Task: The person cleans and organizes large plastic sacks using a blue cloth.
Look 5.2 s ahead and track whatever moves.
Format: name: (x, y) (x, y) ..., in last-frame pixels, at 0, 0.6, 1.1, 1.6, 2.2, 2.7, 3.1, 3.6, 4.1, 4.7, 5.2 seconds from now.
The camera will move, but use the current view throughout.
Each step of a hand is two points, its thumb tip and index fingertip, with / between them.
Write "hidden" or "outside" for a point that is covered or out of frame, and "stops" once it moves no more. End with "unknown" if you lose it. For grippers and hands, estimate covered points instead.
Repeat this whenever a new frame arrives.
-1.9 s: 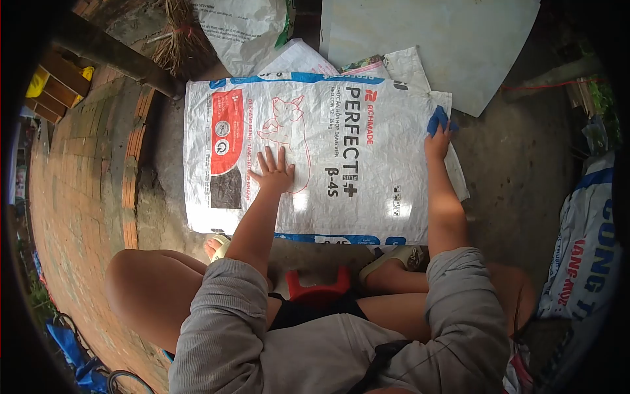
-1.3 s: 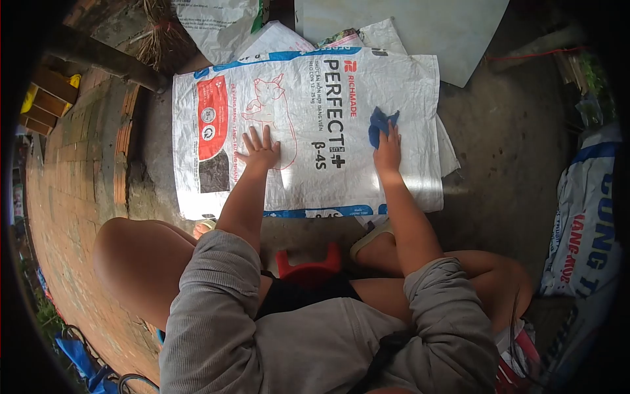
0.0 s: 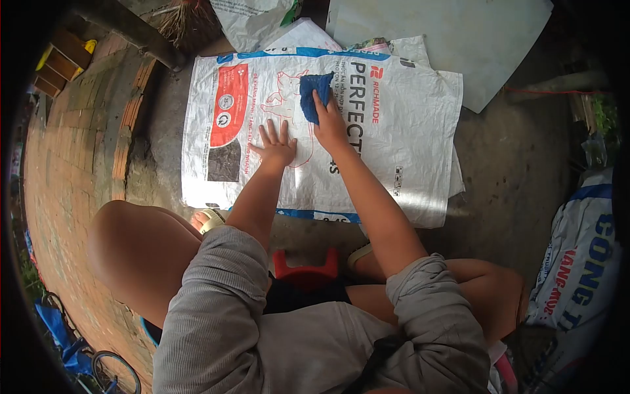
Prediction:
blue cloth: (314, 95) (447, 106) (396, 100) (374, 101) (288, 125) (286, 153) (198, 146) (298, 138) (193, 130) (256, 96) (245, 98)
right hand: (316, 117)/(315, 91) (431, 115)/(452, 110) (394, 120)/(394, 106) (373, 101)/(379, 91) (351, 104)/(376, 95) (329, 142)/(342, 123) unknown

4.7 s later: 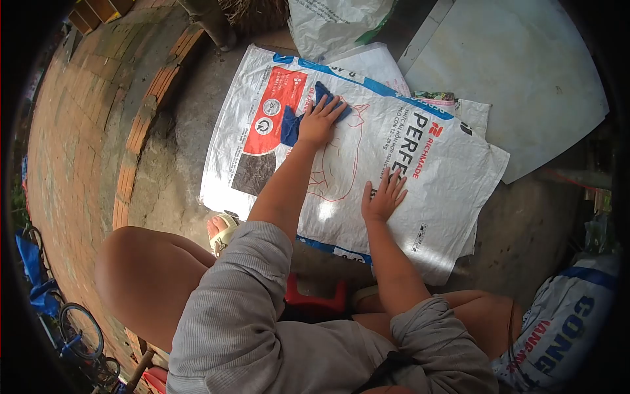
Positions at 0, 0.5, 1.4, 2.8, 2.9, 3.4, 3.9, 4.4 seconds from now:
blue cloth: (309, 112) (299, 114) (284, 149) (298, 209) (297, 207) (299, 208) (280, 176) (207, 44)
white Richmade Perfect feed sack: (351, 160) (351, 160) (351, 160) (351, 160) (351, 160) (358, 150) (398, 129) (367, 127)
left hand: (331, 122)/(346, 103) (314, 118)/(324, 93) (289, 156)/(291, 133) (320, 238)/(319, 223) (319, 239)/(321, 221) (317, 236)/(324, 218) (293, 196)/(315, 157) (208, 81)/(217, 57)
right hand: (369, 183)/(389, 168) (369, 184)/(390, 168) (371, 184)/(389, 169) (340, 245)/(346, 228) (343, 262)/(343, 234) (365, 222)/(356, 213) (500, 189)/(489, 167) (528, 197)/(526, 180)

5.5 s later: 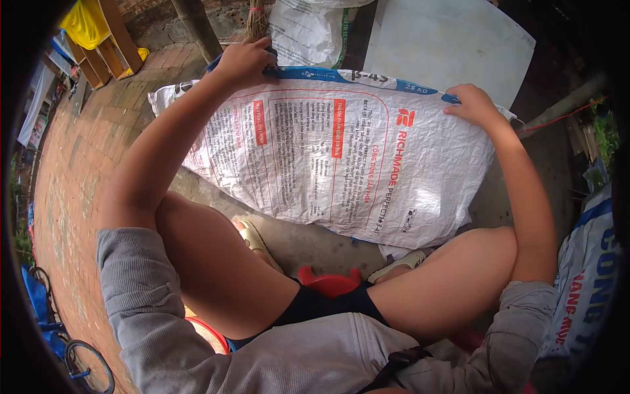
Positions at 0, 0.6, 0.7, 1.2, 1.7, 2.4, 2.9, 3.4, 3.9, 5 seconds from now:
blue cloth: (219, 61) (236, 59) (236, 62) (238, 106) (216, 189) (203, 147) (312, 135) (326, 165) (239, 141) (317, 112)
white Richmade Perfect feed sack: (340, 153) (326, 155) (326, 155) (326, 155) (325, 166) (317, 165) (330, 165) stops
left hand: (271, 80)/(270, 65) (286, 68)/(295, 58) (290, 72)/(296, 62) (256, 98)/(249, 91) (220, 175)/(200, 165) (206, 131)/(204, 142) (324, 138)/(315, 120) (338, 184)/(339, 164) (240, 146)/(235, 138) (320, 127)/(323, 106)
right hand: (446, 115)/(444, 101) (421, 139)/(414, 126) (404, 159)/(398, 145) (343, 186)/(348, 165) (344, 184)/(349, 164) (343, 184)/(349, 164) (350, 184)/(360, 165) (349, 167)/(354, 151) unknown

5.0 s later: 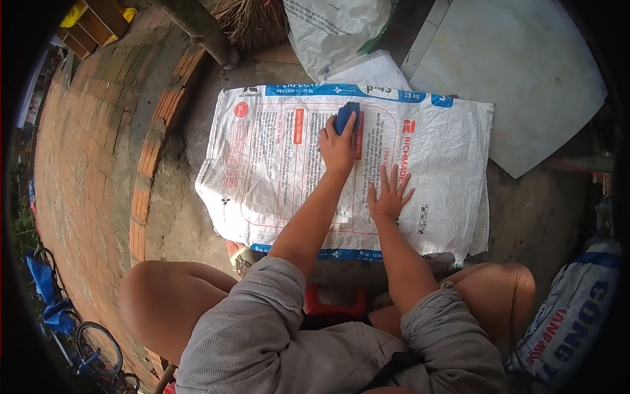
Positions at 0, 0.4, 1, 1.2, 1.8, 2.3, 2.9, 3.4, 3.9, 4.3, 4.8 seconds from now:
blue cloth: (345, 118) (314, 116) (380, 173) (319, 153) (392, 180) (254, 177) (444, 160) (423, 167) (350, 149) (462, 147) (381, 182)
left hand: (347, 137)/(355, 113) (312, 130)/(318, 111) (381, 183)/(397, 170) (313, 167)/(323, 150) (382, 197)/(397, 181) (259, 186)/(248, 174) (378, 154)/(365, 129) (352, 173)/(343, 153) stops
right hand: (371, 186)/(385, 167) (371, 185)/(383, 167) (374, 189)/(385, 170) (373, 187)/(384, 169) (382, 210)/(392, 186) (387, 212)/(399, 189) (433, 168)/(445, 163) (427, 186)/(423, 168) (354, 161)/(341, 151) (462, 165)/(463, 146) (379, 198)/(373, 185)

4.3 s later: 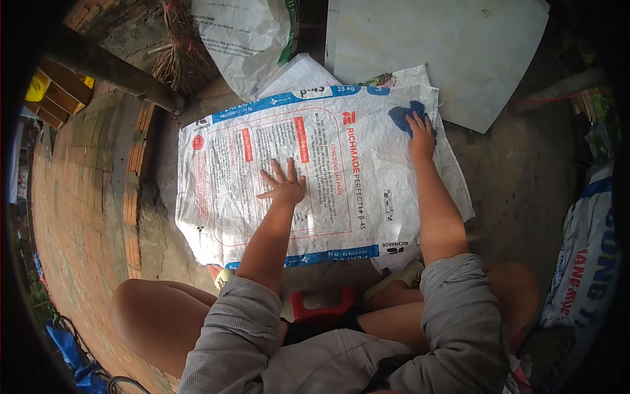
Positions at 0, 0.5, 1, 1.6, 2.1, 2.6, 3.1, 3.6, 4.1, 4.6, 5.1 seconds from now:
blue cloth: (408, 117) (330, 176) (413, 159) (441, 196) (424, 189) (279, 167) (243, 212) (185, 230) (254, 173) (257, 152) (194, 166)
right hand: (414, 135)/(408, 117) (333, 194)/(323, 182) (404, 182)/(413, 158) (426, 210)/(442, 190) (423, 210)/(426, 192) (274, 187)/(288, 147) (292, 208)/(293, 186) unknown

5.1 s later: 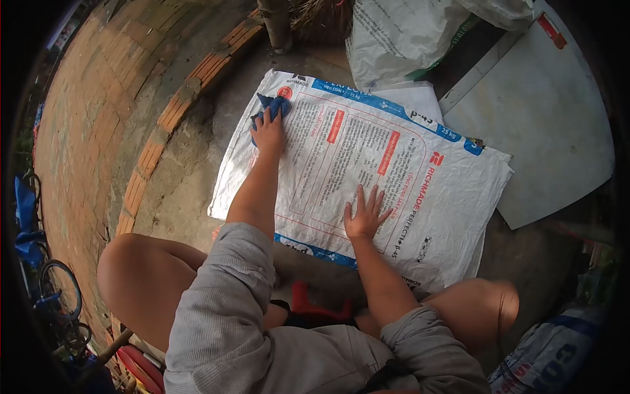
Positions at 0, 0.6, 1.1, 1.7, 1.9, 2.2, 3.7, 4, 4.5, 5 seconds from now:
blue cloth: (270, 111) (194, 158) stops
white Richmade Perfect feed sack: (360, 179) (360, 179) (369, 169) (386, 177) (388, 178) (391, 183) (409, 191) (409, 196) (393, 195) (405, 204)
left hand: (277, 127)/(279, 108) (253, 162)/(239, 144) (262, 157)/(250, 141) (298, 168)/(288, 154) (294, 178)/(277, 161) (317, 179)/(311, 152) (428, 233)/(415, 200) (411, 209)/(401, 191) (391, 200)/(379, 177) (434, 251)/(454, 229)
right hand: (349, 205)/(361, 186) (348, 206)/(360, 188) (347, 205)/(360, 188) (319, 190)/(319, 186) (311, 202)/(315, 190) (337, 174)/(329, 170) (425, 210)/(403, 209) (429, 215)/(438, 215) (408, 218)/(422, 215) (441, 221)/(433, 215)

